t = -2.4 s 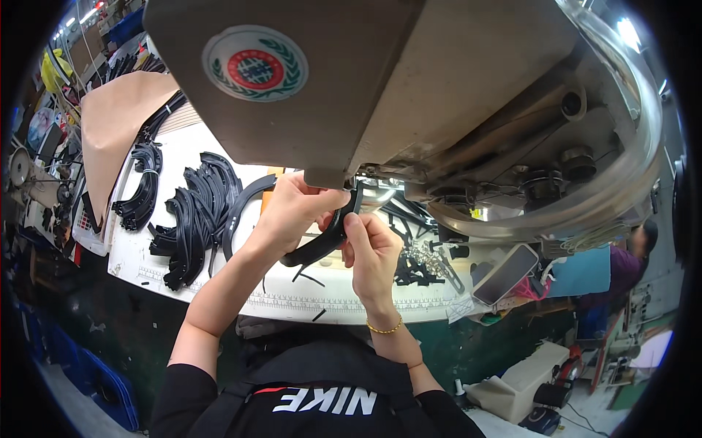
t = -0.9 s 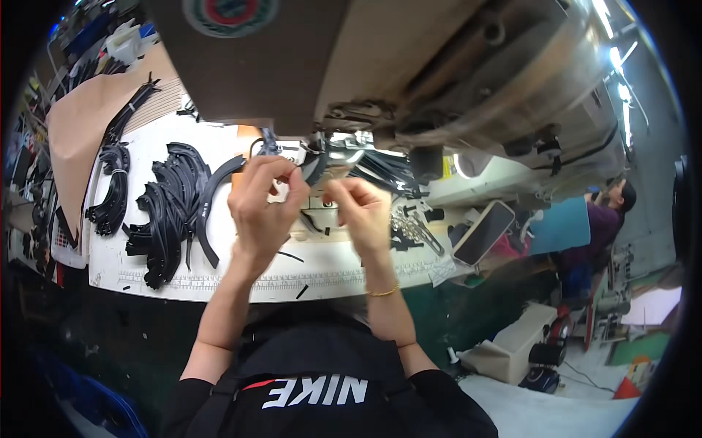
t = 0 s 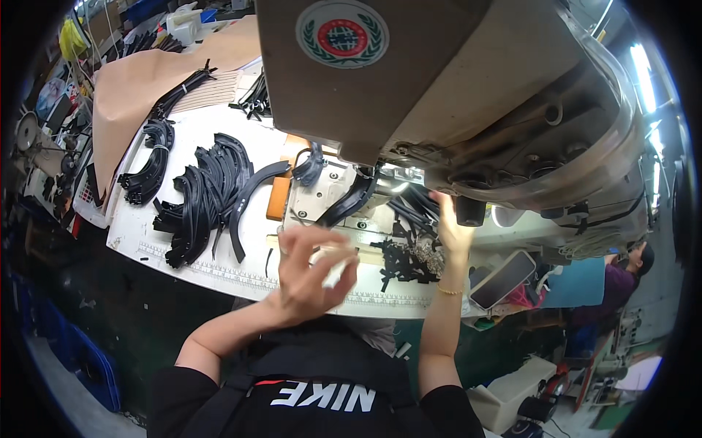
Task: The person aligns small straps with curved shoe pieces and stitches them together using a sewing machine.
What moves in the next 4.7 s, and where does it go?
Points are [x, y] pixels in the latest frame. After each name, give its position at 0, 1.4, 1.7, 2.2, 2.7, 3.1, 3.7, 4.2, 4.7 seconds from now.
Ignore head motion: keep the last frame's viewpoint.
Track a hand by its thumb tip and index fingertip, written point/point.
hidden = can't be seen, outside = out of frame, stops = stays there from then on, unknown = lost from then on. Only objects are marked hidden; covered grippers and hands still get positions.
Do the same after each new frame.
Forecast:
curved black shoe piece: [351, 199] [345, 209] [340, 213] [350, 208] [349, 211] [359, 200] [350, 210] [355, 194] [358, 190]
thin black strap: hidden [363, 200] [364, 181] hidden hidden hidden hidden hidden hidden
left hand: [347, 256]/[348, 248] [351, 196]/[347, 192] [361, 181]/[354, 184] [359, 176]/[357, 181] [356, 178]/[356, 180] [352, 197]/[354, 198] [353, 191]/[354, 187] [346, 209]/[345, 198] [336, 204]/[338, 200]
right hand: [438, 195]/[435, 193] [373, 203]/[372, 207] [408, 193]/[409, 191] [542, 255]/[544, 247] [462, 231]/[467, 216] [343, 226]/[350, 226] [361, 203]/[359, 203] [358, 202]/[350, 199] [382, 228]/[381, 224]

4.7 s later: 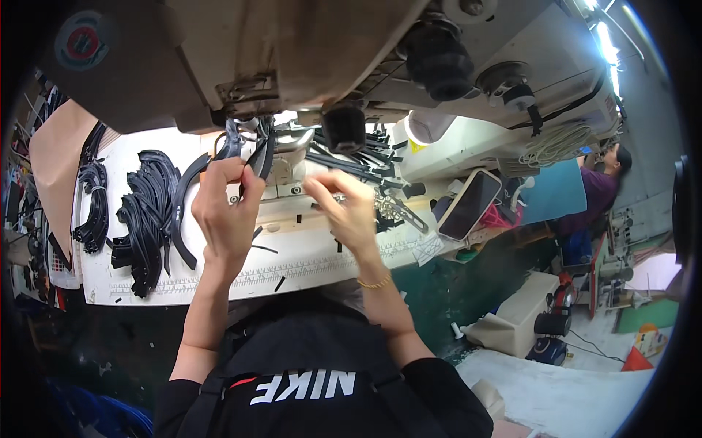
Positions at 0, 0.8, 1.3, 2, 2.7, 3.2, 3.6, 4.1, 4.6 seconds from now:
curved black shoe piece: [263, 157] [255, 170] [255, 170] [255, 170] [255, 170] [255, 170] [255, 170] [255, 170] [261, 161]
small black strap loop: hidden hidden [391, 204] [363, 196] [288, 232] [283, 234] [279, 229] [287, 223] [271, 157]
left hand: [249, 179]/[244, 175] [373, 190]/[375, 186] [385, 184]/[385, 185] [345, 187]/[345, 192] [280, 243]/[284, 236] [284, 245]/[294, 247] [272, 239]/[270, 228] [276, 232]/[278, 219] [260, 171]/[251, 158]
right hand: [310, 187]/[309, 184] [366, 217]/[369, 214] [393, 212]/[397, 207] [364, 203]/[382, 193] [291, 242]/[299, 227] [290, 245]/[288, 244] [284, 226]/[283, 227] [292, 226]/[292, 216] [284, 156]/[281, 159]

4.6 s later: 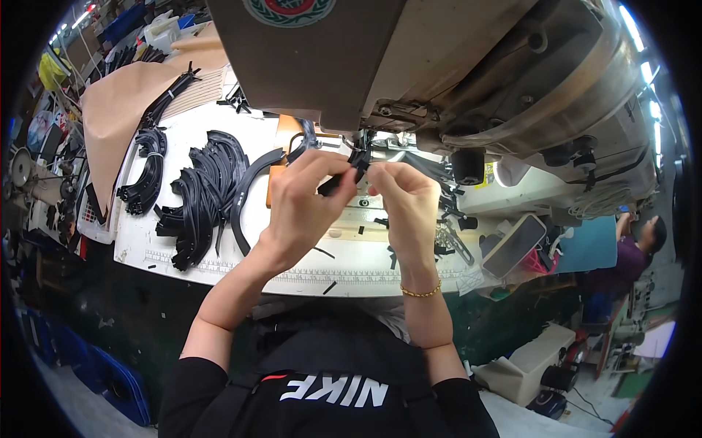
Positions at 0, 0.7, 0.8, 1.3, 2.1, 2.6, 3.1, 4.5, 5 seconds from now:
curved black shoe piece: [353, 169] [344, 181] [345, 181] [346, 183] [356, 175] [359, 167] [353, 166] [304, 127] [277, 143]
curved black shoe piece: [240, 191] [240, 191] [240, 191] [240, 191] [240, 191] [240, 191] [240, 191] [240, 191] [223, 221]
left hand: [349, 178]/[345, 164] [351, 173]/[348, 165] [350, 170]/[348, 164] [354, 166]/[347, 164] [357, 158]/[352, 159] [356, 150]/[354, 154] [351, 157]/[350, 160] [294, 127]/[291, 129] [254, 179]/[250, 177]
right hand: [376, 169]/[372, 171] [367, 170]/[364, 173] [367, 170]/[364, 172] [392, 179]/[370, 175] [444, 180]/[432, 173] [550, 216]/[547, 207] [410, 181]/[421, 162] [446, 202]/[433, 194] [372, 210]/[368, 208]

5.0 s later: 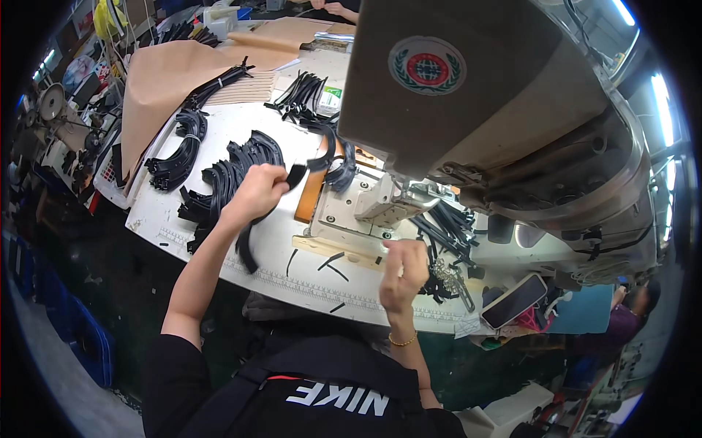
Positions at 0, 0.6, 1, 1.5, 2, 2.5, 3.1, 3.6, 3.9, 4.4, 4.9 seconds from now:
curved black shoe piece: [248, 221] [371, 239] [376, 229] [394, 216] [396, 201] [397, 203] [408, 190] [394, 193] [387, 202] [383, 210] [379, 218]
thin black strap: hidden hidden hidden hidden hidden hidden hidden [423, 227] [422, 229] [398, 218] [397, 215]
left hand: [287, 189]/[284, 187] [390, 199]/[383, 208] [395, 190]/[389, 198] [383, 213]/[383, 201] [373, 206]/[370, 204] [386, 217]/[383, 213] [396, 208]/[391, 198] [389, 212]/[381, 210] [384, 206]/[376, 203] [384, 223]/[384, 190] [385, 208]/[386, 197]
right hand: [396, 245]/[392, 242] [398, 215]/[388, 224] [404, 206]/[391, 211] [392, 213]/[382, 212] [393, 214]/[387, 216] [412, 221]/[422, 220] [479, 212]/[480, 208] [402, 207]/[394, 218] [399, 208]/[393, 214] [406, 223]/[406, 228] [406, 218]/[401, 224]

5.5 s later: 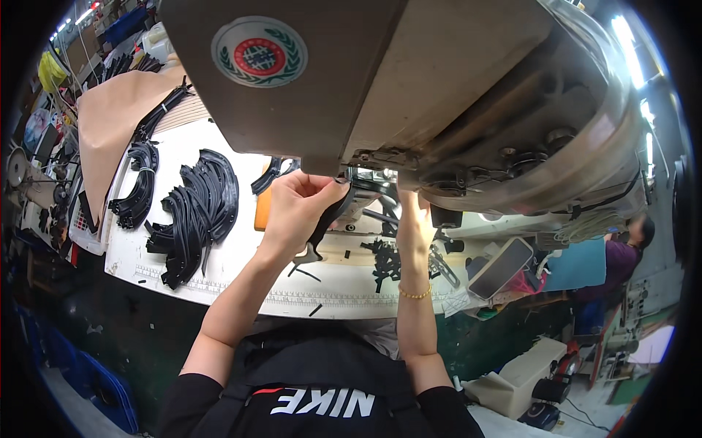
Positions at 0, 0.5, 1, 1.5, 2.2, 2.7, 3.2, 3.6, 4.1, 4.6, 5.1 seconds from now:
small black strap loop: hidden hidden hidden hidden hidden hidden hidden hidden hidden [344, 267] [349, 282]
left hand: [344, 190]/[340, 190] [339, 174]/[340, 181] [335, 181]/[333, 185] [334, 204]/[333, 199] [338, 200]/[335, 197] [321, 207]/[317, 205] [379, 273]/[380, 269] [378, 244]/[378, 242] [360, 264]/[355, 264] [337, 274]/[339, 266] [339, 283]/[342, 281]
right hand: [397, 195]/[404, 191] [537, 233]/[539, 225] [407, 213]/[414, 204] [338, 228]/[336, 225] [345, 210]/[335, 209] [338, 205]/[334, 212] [409, 253]/[412, 254] [393, 256]/[396, 253] [403, 246]/[402, 244] [351, 273]/[350, 269] [351, 277]/[352, 277]

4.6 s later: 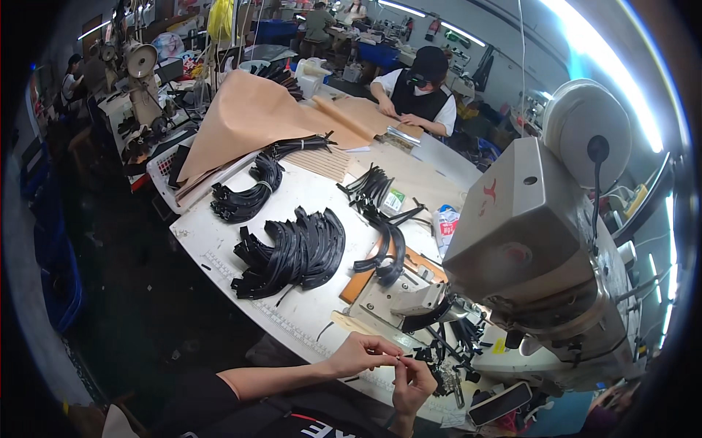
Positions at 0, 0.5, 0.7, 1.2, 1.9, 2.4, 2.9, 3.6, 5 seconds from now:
curved black shoe piece: [428, 318] [428, 318] [428, 318] [428, 318] [428, 318] [440, 308] [428, 311] [423, 317] [430, 310]
small black strap loop: [399, 358] [401, 370] [407, 350] [406, 359] [431, 342] [438, 317] [433, 317] [434, 313] hidden
left hand: [394, 360]/[396, 355] [395, 367]/[395, 367] [398, 361]/[400, 360] [400, 369]/[400, 361] [418, 343]/[422, 335] [426, 317]/[433, 307] [425, 320]/[430, 305] [430, 311]/[426, 308] [435, 299]/[430, 301]
right hand: [400, 365]/[402, 361] [404, 367]/[405, 367] [409, 357]/[411, 357] [406, 367]/[408, 363] [433, 347]/[432, 344] [444, 319]/[437, 321] [437, 318]/[432, 319] [438, 319]/[432, 318] [512, 366]/[512, 360]

